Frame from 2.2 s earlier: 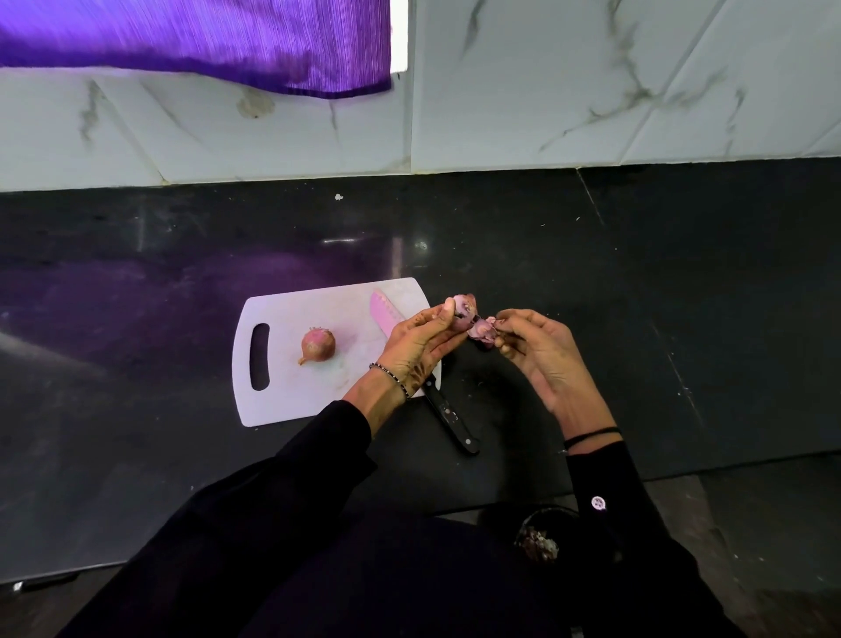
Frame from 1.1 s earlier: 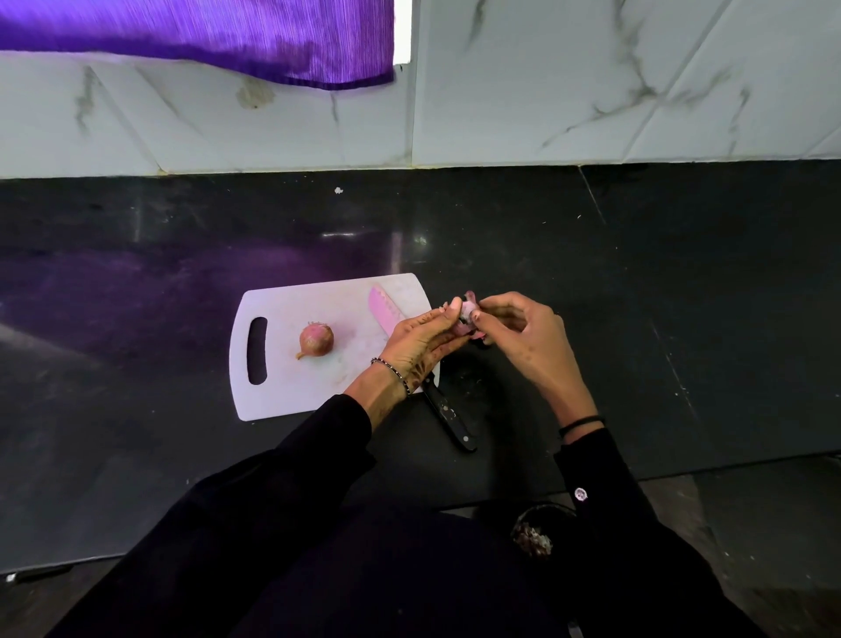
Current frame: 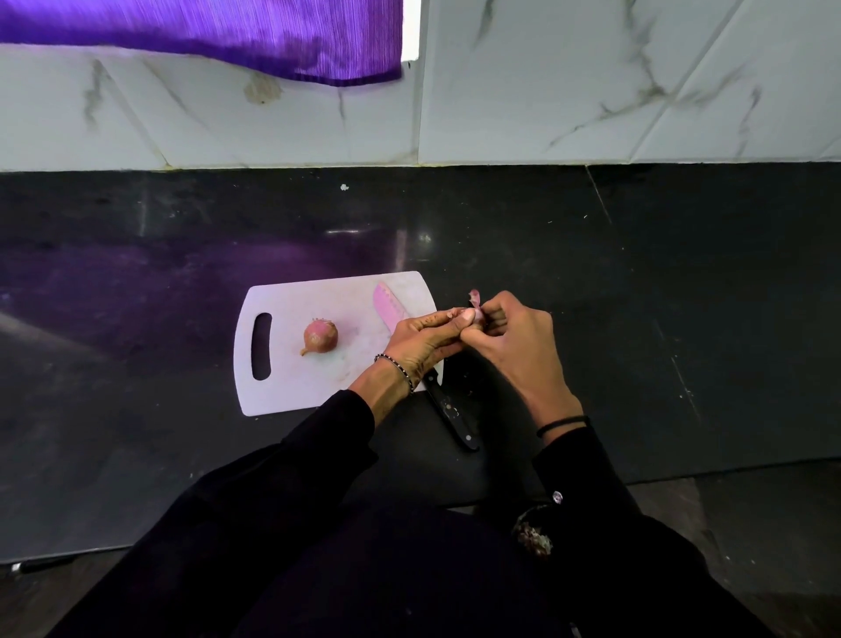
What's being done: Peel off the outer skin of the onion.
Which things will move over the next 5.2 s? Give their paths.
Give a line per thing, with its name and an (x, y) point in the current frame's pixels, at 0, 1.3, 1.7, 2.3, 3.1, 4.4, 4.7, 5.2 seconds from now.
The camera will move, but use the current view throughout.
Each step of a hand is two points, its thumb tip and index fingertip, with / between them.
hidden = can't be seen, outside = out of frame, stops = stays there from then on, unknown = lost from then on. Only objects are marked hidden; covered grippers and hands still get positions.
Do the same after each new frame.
small partly peeled red onion: (472, 318) (469, 308) (476, 299) (472, 299) (476, 305) (468, 306) stops
left hand: (472, 318)/(474, 313) (472, 307)/(471, 302) (473, 295)/(476, 295) (462, 286)/(471, 299) (469, 291)/(478, 306) (466, 293)/(475, 306) (471, 291)/(473, 303) (464, 290)/(471, 308)
right hand: (468, 326)/(482, 318) (471, 302)/(478, 308) (484, 294)/(494, 304) (513, 312)/(510, 304) (471, 317)/(482, 300) (480, 306)/(479, 291) (472, 300)/(475, 300) (485, 305)/(483, 296)

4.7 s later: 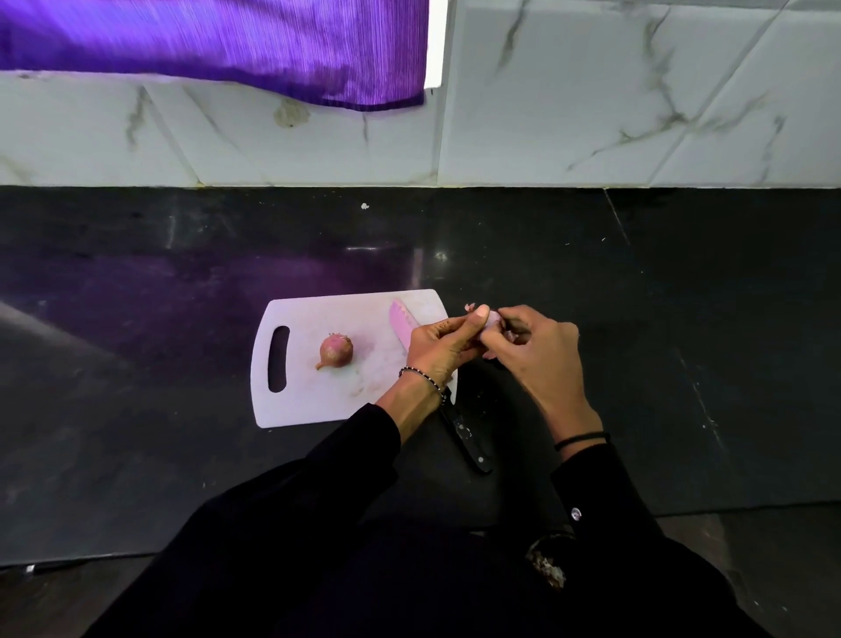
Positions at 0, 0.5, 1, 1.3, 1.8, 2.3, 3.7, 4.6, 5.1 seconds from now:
left hand: (487, 311)/(489, 322) (480, 309)/(486, 327) (477, 310)/(484, 321) (477, 311)/(480, 316) (479, 312)/(499, 326) (487, 317)/(499, 324) (483, 323)/(473, 314) (477, 324)/(464, 321) (493, 336)/(467, 317)
right hand: (488, 320)/(491, 320) (500, 325)/(499, 316) (500, 329)/(499, 315) (487, 324)/(497, 327) (514, 324)/(523, 329) (511, 325)/(518, 333) (500, 311)/(489, 321) (511, 332)/(503, 327) (503, 324)/(499, 322)

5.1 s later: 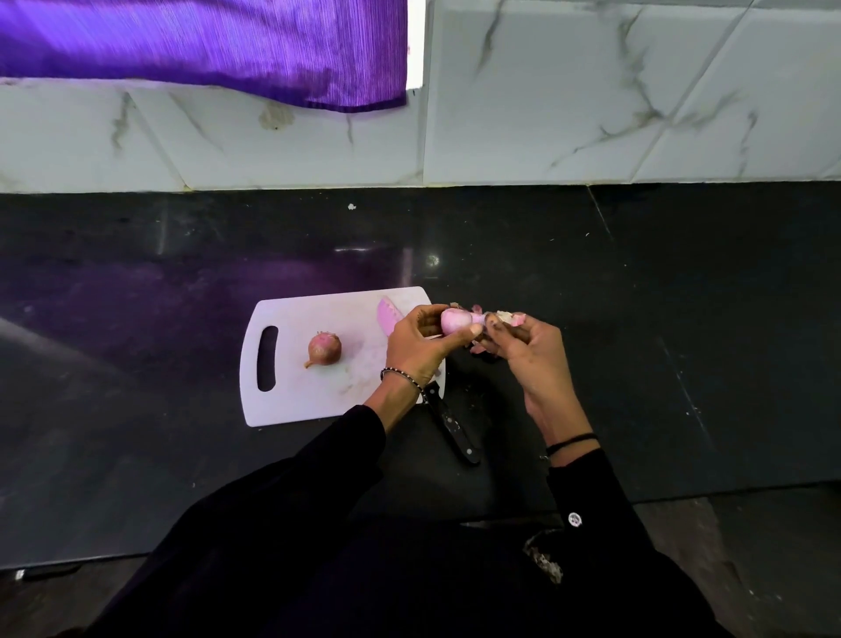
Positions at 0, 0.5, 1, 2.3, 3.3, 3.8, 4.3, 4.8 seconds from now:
small partly peeled red onion: (457, 322) (452, 320) (451, 323) (458, 327) (481, 333) (480, 332) (472, 323) (472, 331)
left hand: (477, 329)/(452, 312) (455, 319)/(456, 317) (461, 317)/(466, 325) (463, 320)/(468, 333) (502, 355)/(480, 324) (498, 352)/(481, 328) (478, 337)/(478, 320) (492, 351)/(473, 327)
right hand: (487, 317)/(484, 315) (496, 324)/(489, 317) (492, 322)/(483, 315) (541, 325)/(535, 328) (499, 330)/(501, 335) (507, 330)/(515, 336) (517, 328)/(522, 330) (481, 324)/(488, 313)

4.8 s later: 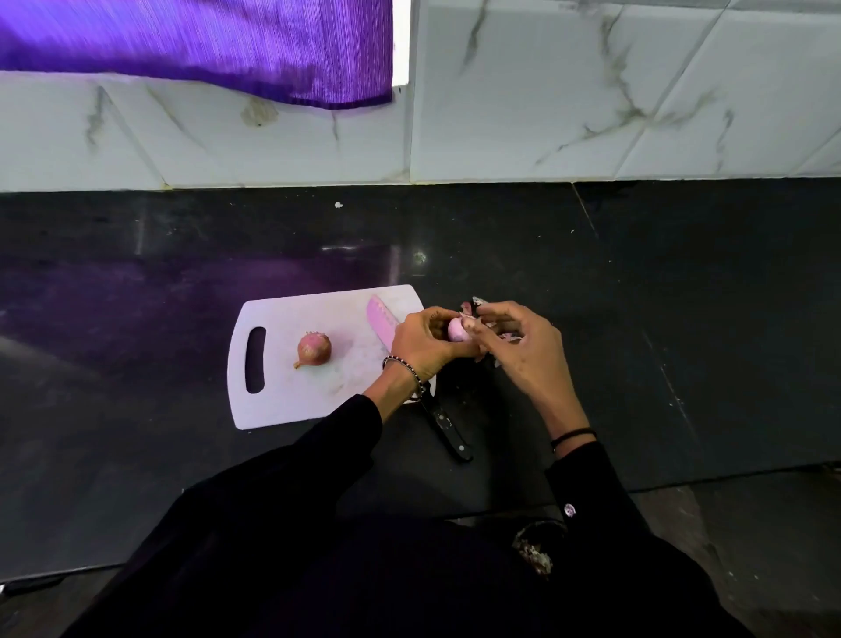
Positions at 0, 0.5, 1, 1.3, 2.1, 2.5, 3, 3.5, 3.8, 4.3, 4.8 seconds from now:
small partly peeled red onion: (463, 329) (459, 329) (463, 330) (464, 336) (461, 336) (464, 326) (464, 325) (463, 318) (462, 316) (463, 320) (466, 310)
left hand: (483, 348)/(463, 324) (477, 348)/(457, 320) (479, 355)/(465, 322) (479, 358)/(471, 328) (475, 358)/(468, 329) (472, 339)/(470, 320) (467, 327)/(475, 324) (463, 303)/(474, 326) (465, 308)/(470, 325) (466, 317)/(471, 326) (463, 288)/(480, 314)
right hand: (472, 321)/(478, 310) (505, 327)/(499, 324) (484, 320)/(478, 316) (479, 331)/(482, 319) (478, 335)/(502, 327) (489, 328)/(489, 323) (474, 328)/(491, 316) (481, 319)/(480, 311) (465, 317)/(472, 305) (462, 327)/(470, 315) (480, 315)/(483, 303)

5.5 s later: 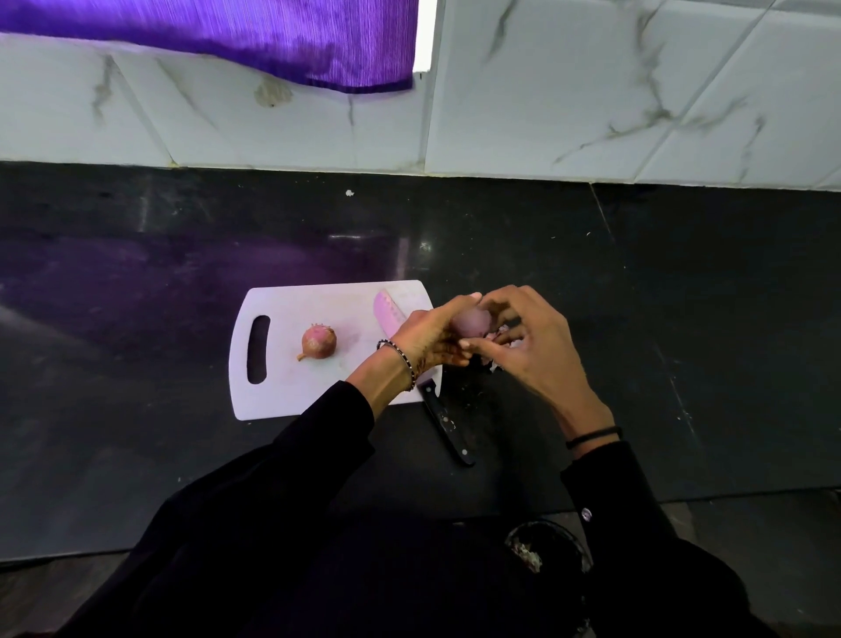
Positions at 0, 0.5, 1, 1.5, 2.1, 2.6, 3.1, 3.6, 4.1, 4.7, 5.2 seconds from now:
left hand: (481, 295)/(480, 329) (477, 312)/(470, 341) (474, 320)/(466, 345) (472, 313)/(468, 337) (471, 314)/(458, 341) (468, 307)/(463, 340) (477, 307)/(474, 328) (474, 303)/(478, 320) (466, 303)/(477, 315) (457, 302)/(474, 313) (480, 333)/(475, 305)
right hand: (464, 342)/(480, 306) (463, 347)/(482, 327) (461, 350)/(481, 338) (453, 348)/(481, 345) (455, 347)/(474, 331) (464, 330)/(470, 329) (474, 321)/(482, 328) (484, 318)/(491, 321) (488, 317)/(496, 320) (499, 332)/(492, 320) (492, 302)/(488, 304)

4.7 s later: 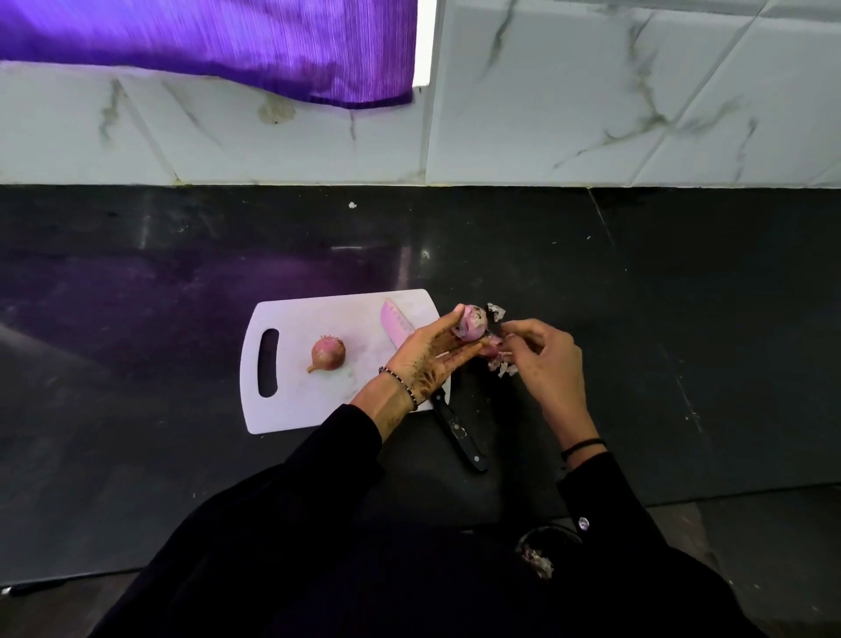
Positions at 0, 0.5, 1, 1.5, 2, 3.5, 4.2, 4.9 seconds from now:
small partly peeled red onion: (470, 322) (480, 325) (479, 330) (479, 329) (475, 321) (487, 334) (483, 333) (460, 312)
left hand: (465, 310)/(482, 320) (488, 340)/(482, 313) (484, 348)/(478, 317) (480, 351)/(481, 319) (481, 337)/(475, 310) (492, 355)/(483, 322) (485, 354)/(478, 320) (454, 305)/(476, 320)
right hand: (506, 338)/(499, 326) (499, 309)/(495, 311) (477, 324)/(485, 321) (472, 323)/(485, 323) (484, 318)/(496, 319) (489, 330)/(502, 321) (490, 334)/(520, 325) (501, 341)/(516, 336)

